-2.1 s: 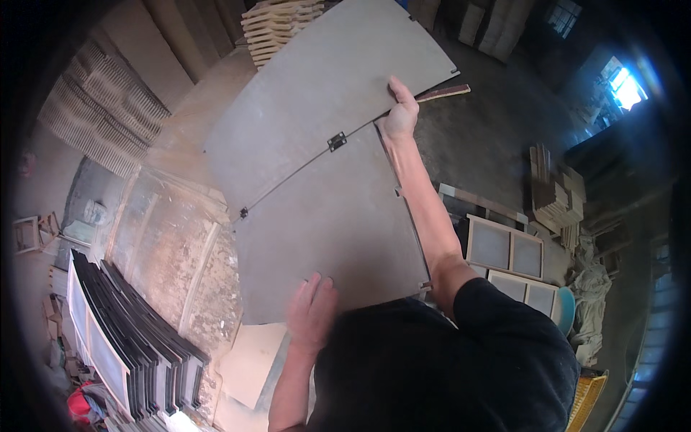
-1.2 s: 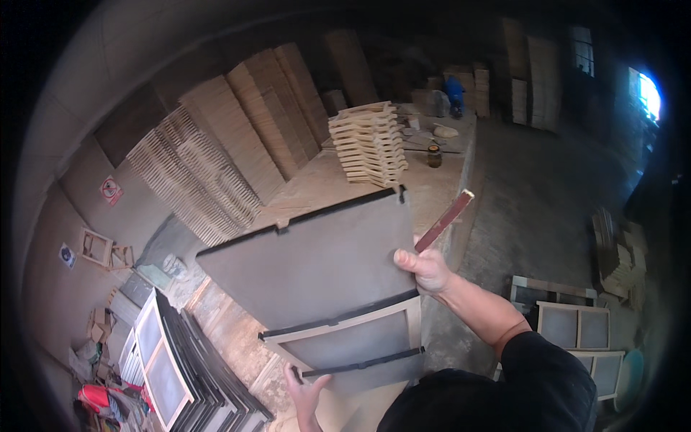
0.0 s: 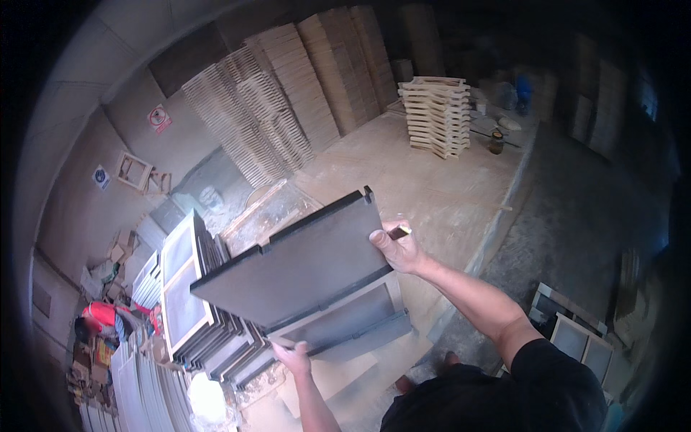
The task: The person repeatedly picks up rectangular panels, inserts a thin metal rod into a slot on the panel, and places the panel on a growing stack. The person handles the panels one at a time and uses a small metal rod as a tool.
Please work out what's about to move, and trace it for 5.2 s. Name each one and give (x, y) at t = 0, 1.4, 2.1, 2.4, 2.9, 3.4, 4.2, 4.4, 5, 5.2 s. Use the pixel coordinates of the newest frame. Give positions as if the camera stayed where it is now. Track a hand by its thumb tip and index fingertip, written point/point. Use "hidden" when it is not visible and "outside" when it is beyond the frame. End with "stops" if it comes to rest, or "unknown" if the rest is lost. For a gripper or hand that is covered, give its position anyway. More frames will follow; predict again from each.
grey wood-framed panel set: (324, 297) (329, 332) (301, 364) (281, 392) (265, 398) (276, 381) (341, 299) (346, 302) (514, 232) (586, 222)
thin flat reddish sanding stick: (397, 233) (377, 207) (360, 187) (356, 184) (280, 250) (405, 192) hidden hidden (498, 235) (563, 238)
left hand: (299, 338)/(278, 328) (241, 273)/(228, 259) (248, 268)/(225, 257) (252, 272)/(226, 257) (252, 272)/(234, 257) (254, 283)/(239, 266) (291, 330)/(292, 324) (288, 333)/(286, 325) (381, 260)/(372, 259) (472, 201)/(464, 211)
right hand: (371, 235)/(382, 245) (403, 237)/(405, 247) (400, 211)/(403, 234) (391, 209)/(395, 229) (311, 274)/(323, 281) (404, 236)/(406, 214) (379, 318)/(381, 275) (382, 318)/(383, 292) (486, 276)/(490, 259) (548, 255)/(548, 255)

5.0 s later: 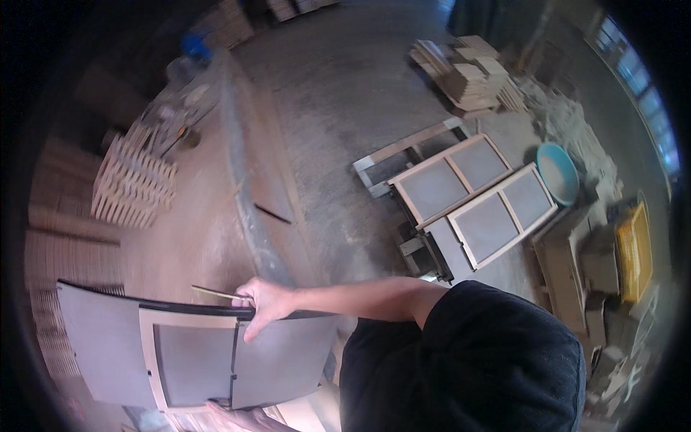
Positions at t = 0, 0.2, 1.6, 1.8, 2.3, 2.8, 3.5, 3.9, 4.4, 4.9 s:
grey wood-framed panel set: (192, 359) (227, 219) (452, 167) (452, 170) (453, 170) (457, 169) (452, 170) (452, 170) (452, 170) hidden
thin flat reddish sanding stick: (219, 293) (279, 183) (402, 326) (404, 316) (409, 301) (407, 293) (433, 271) (445, 260) (395, 255) (338, 249)
left hand: (210, 406)/(213, 392) (179, 293)/(195, 285) (420, 170)/(411, 167) (418, 177)/(411, 166) (399, 186)/(388, 188) (400, 190)/(396, 179) (382, 188)/(373, 176) (321, 233)/(315, 235) (325, 315)/(322, 316) (282, 383)/(281, 382)
right hand: (252, 340)/(242, 314) (276, 236)/(286, 216) (385, 313)/(381, 319) (387, 304)/(384, 312) (393, 291)/(392, 301) (389, 287)/(388, 296) (412, 283)/(414, 290) (442, 275)/(441, 275) (438, 280)/(443, 283) (345, 262)/(362, 260)

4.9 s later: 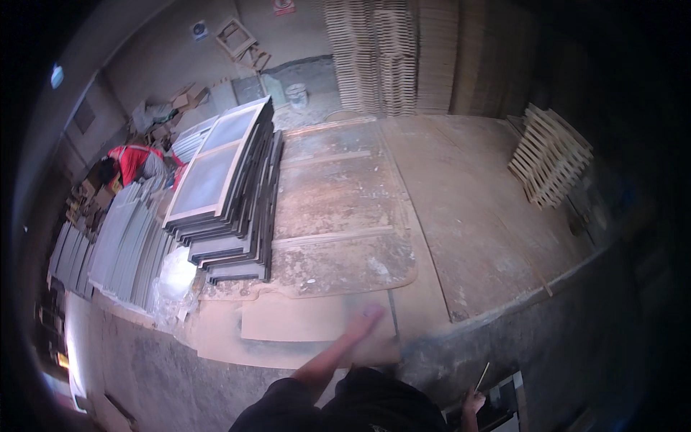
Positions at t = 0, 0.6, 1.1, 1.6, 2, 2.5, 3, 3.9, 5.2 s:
grey wood-framed panel set: (219, 157) (216, 157) (223, 158) (226, 171) (252, 180) (476, 222) (513, 271) (473, 206) (477, 233)
thin flat reddish sanding stick: (482, 378) (452, 359) (457, 367) (458, 350) (449, 347) hidden hidden (595, 192) (583, 284)
left hand: (379, 311)/(376, 307) (209, 210)/(219, 216) (217, 211)/(219, 218) (221, 233)/(220, 235) (229, 283)/(229, 275) (324, 331)/(354, 324) (362, 328)/(383, 331) (375, 292)/(369, 278) (456, 327)/(445, 284)
right hand: (470, 384)/(465, 396) (444, 367)/(442, 378) (446, 377)/(454, 385) (451, 361)/(453, 370) (443, 357)/(444, 366) (512, 212)/(506, 213) (567, 190)/(553, 180) (560, 190)/(551, 185) (519, 261)/(532, 238)

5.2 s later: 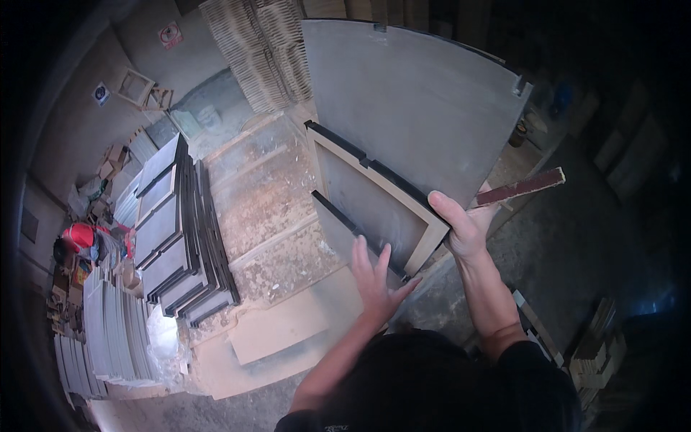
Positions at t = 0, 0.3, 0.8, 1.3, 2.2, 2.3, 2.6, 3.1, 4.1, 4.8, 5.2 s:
grey wood-framed panel set: (383, 184) (391, 184) (399, 200) (416, 210) (419, 211) (417, 209) (397, 219) (371, 233) (437, 271) (529, 352) (518, 400)
thin flat reddish sanding stick: (518, 189) (537, 189) (558, 201) (552, 186) (559, 204) (559, 201) (535, 199) (517, 213) (506, 355) (478, 421) outside
left hand: (416, 277)/(382, 243) (415, 278)/(378, 244) (364, 260)/(303, 226) (357, 273)/(324, 247) (351, 267)/(317, 233) (350, 265)/(316, 230) (334, 281)/(322, 254) (327, 292)/(321, 265) (372, 298)/(382, 277) (529, 343)/(531, 356) (493, 393)/(514, 383)
right hand: (434, 194)/(440, 165) (462, 190)/(469, 162) (485, 211)/(495, 166) (501, 180)/(507, 163) (507, 218)/(503, 179) (506, 220)/(500, 180) (485, 223)/(478, 182) (456, 233)/(455, 213) (493, 358)/(473, 359) (469, 422)/(449, 414) outside

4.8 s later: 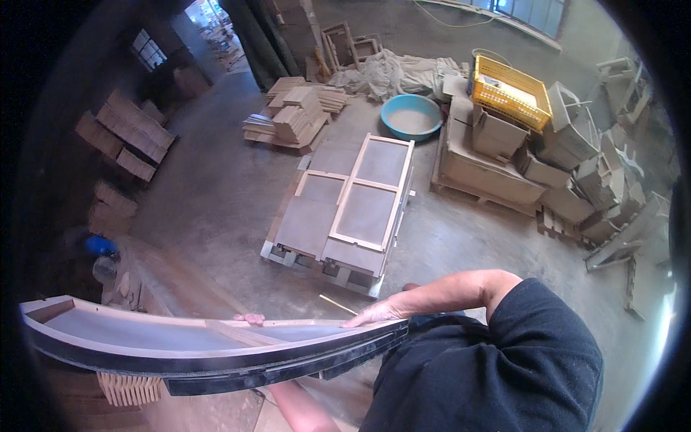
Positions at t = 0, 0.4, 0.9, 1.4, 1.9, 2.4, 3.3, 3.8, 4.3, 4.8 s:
grey wood-framed panel set: (227, 348) (276, 315) (351, 237) (378, 190) (332, 171) (324, 179) (324, 180) (317, 188) stops
thin flat reddish sanding stick: (339, 306) (368, 241) (415, 184) (448, 148) (365, 124) (342, 131) (346, 136) (388, 139) (442, 177) (371, 272)
left hand: (232, 331)/(240, 319) (276, 360)/(272, 316) (346, 285)/(361, 274) (373, 218)/(384, 223) (342, 197)/(354, 207) (341, 216)/(340, 232) (325, 262)/(316, 282) (392, 227)/(395, 223) (411, 293)/(406, 303) (493, 368)/(499, 360)
right hand: (341, 322)/(346, 342) (370, 261)/(377, 265) (417, 201)/(425, 202) (443, 167)/(447, 166) (372, 135)/(374, 133) (347, 139)/(348, 139) (350, 145)/(352, 143) (392, 143)/(398, 143) (450, 184)/(453, 181) (383, 262)/(382, 260)

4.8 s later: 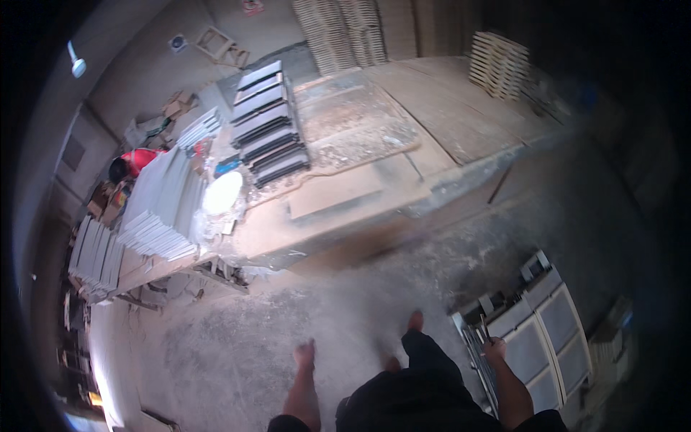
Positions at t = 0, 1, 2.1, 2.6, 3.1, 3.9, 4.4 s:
grey wood-framed panel set: (259, 90) (259, 90) (265, 96) (263, 95) (269, 118) (315, 118) (371, 141)
thin flat reddish sanding stick: (485, 327) (430, 253) (485, 261) (472, 256) (462, 221) (422, 121) (438, 170)
left hand: (317, 338)/(316, 347) (317, 218)/(318, 224) (272, 105)/(273, 109) (274, 110)/(277, 115) (279, 145)/(279, 146) (288, 156)/(284, 152) (306, 143)/(306, 142)
right hand: (484, 343)/(484, 344) (435, 264)/(439, 266) (475, 269)/(476, 273) (472, 262)/(473, 267) (462, 231)/(464, 236) (415, 129)/(411, 136) (441, 151)/(435, 158)

